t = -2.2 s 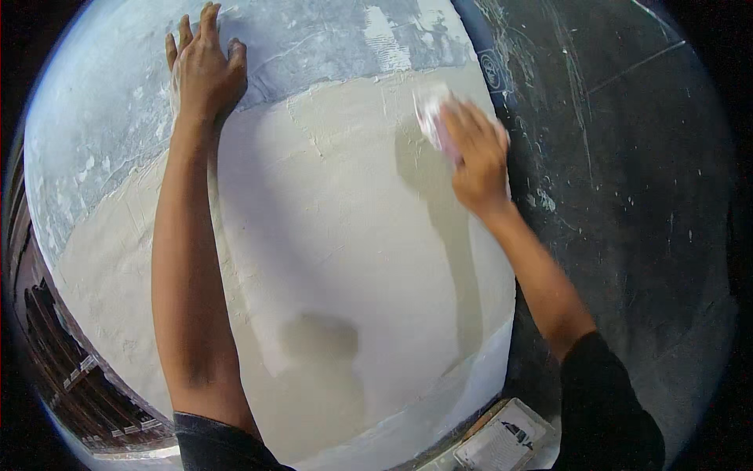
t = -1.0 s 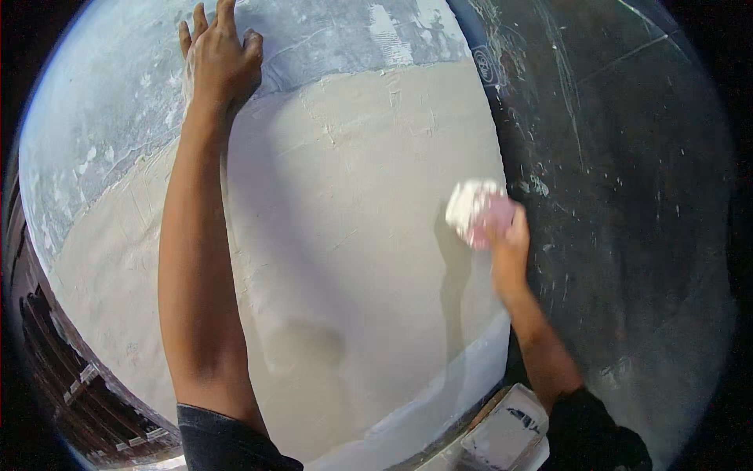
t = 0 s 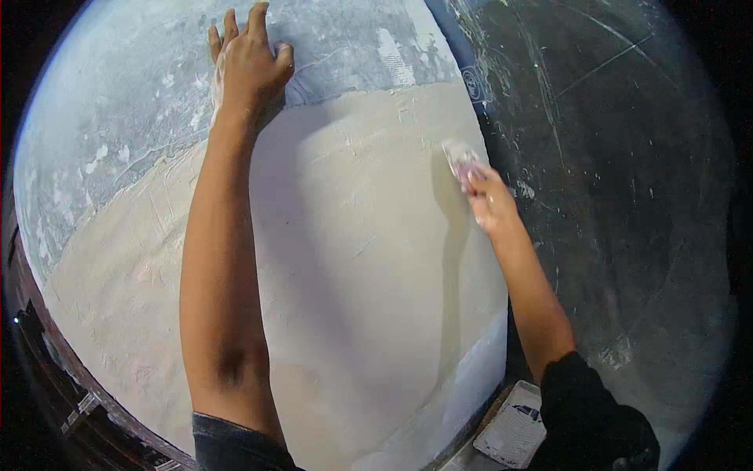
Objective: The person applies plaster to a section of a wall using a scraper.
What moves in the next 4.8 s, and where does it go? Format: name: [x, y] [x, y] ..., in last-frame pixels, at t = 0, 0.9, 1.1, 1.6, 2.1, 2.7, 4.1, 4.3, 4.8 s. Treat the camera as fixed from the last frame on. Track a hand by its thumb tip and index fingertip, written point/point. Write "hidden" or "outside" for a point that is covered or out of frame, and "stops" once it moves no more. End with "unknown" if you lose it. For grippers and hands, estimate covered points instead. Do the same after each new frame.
pink plastic scraper: [465, 166] [435, 186] [461, 199] [476, 223] [456, 232] [459, 262] [488, 229] [446, 117] [509, 370]
left hand: [277, 43]/[262, 2] [269, 46]/[251, 7] [272, 45]/[254, 5] [262, 47]/[248, 8] [261, 49]/[246, 10] [266, 47]/[251, 8] [275, 48]/[263, 7] [283, 40]/[275, 1] [345, 110]/[307, 65]
right hand: [466, 175]/[466, 160] [444, 196]/[444, 182] [467, 211]/[463, 195] [475, 227]/[473, 213] [461, 230]/[459, 216] [461, 266]/[463, 248] [486, 237]/[486, 219] [457, 138]/[459, 123] [510, 374]/[517, 362]

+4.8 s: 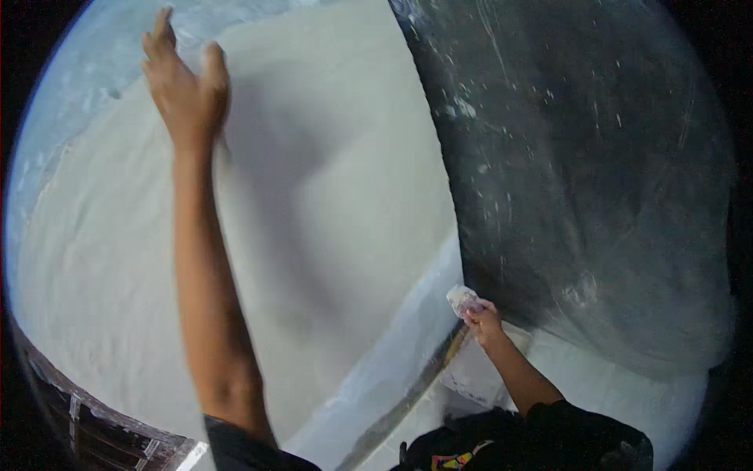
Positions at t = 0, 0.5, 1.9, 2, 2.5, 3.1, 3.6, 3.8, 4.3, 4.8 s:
pink plastic scraper: [465, 303] [505, 329] [505, 360] [522, 367] [497, 351] [500, 349] [504, 350] [508, 351] [526, 356] [482, 314]
left hand: [219, 40]/[176, 9] [465, 337]/[450, 314] [471, 360]/[455, 330] [470, 359]/[454, 329] unknown
right hand: [466, 307]/[473, 294] [507, 334]/[511, 326] [508, 364]/[510, 360] [521, 372]/[523, 371] [496, 361]/[493, 352] [498, 365]/[493, 359] [505, 354]/[511, 353] [506, 355]/[512, 355] [526, 359]/[531, 358] [482, 320]/[481, 309]

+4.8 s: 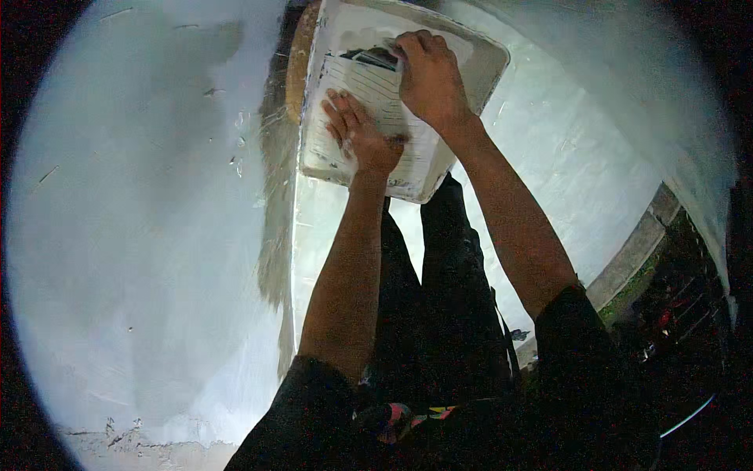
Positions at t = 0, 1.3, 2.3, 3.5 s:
pink plastic scraper: [402, 53] [400, 52] [428, 98] hidden
left hand: [403, 132]/[342, 90] [408, 134]/[349, 96] [383, 142]/[336, 93] unknown
right hand: [406, 68]/[397, 43] [402, 75]/[398, 49] [429, 117]/[426, 88] unknown

